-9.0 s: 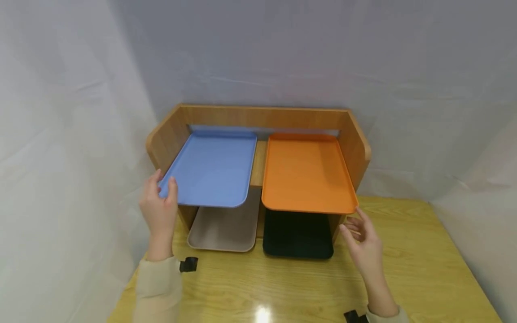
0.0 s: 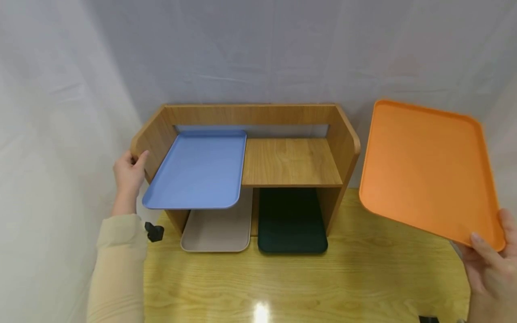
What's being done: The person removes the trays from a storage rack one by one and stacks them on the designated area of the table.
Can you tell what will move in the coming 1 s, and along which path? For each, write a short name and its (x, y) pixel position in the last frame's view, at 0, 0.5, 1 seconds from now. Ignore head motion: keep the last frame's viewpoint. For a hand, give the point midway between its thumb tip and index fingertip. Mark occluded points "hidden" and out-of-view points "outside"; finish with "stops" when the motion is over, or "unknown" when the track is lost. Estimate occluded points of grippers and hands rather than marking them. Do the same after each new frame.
orange tray: (430, 170) (420, 186) (411, 197)
right hand: (471, 219) (458, 229) (448, 235)

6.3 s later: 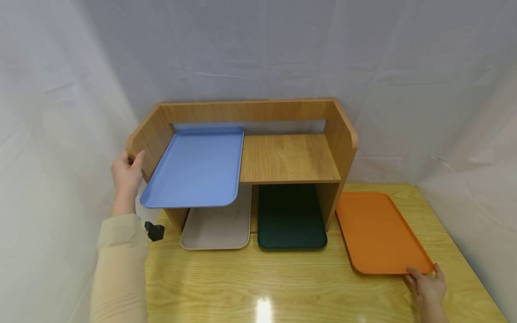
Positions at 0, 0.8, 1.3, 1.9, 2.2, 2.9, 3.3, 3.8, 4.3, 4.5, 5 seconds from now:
orange tray: (378, 231) (377, 232) (376, 232) (373, 226) stops
right hand: (409, 262) (405, 265) (405, 266) (401, 260) (399, 258) (397, 257) (401, 254) (401, 248) (386, 238) (375, 233) (351, 226)

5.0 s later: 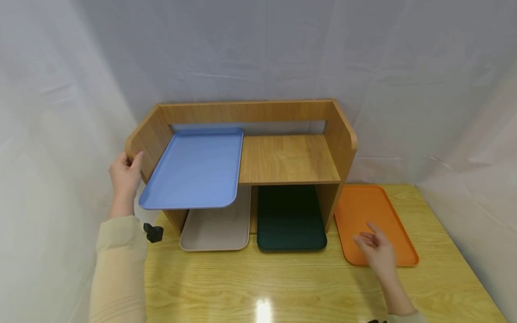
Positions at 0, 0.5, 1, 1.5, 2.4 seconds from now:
right hand: (351, 227) (327, 223) (307, 222) (291, 218) (271, 208)

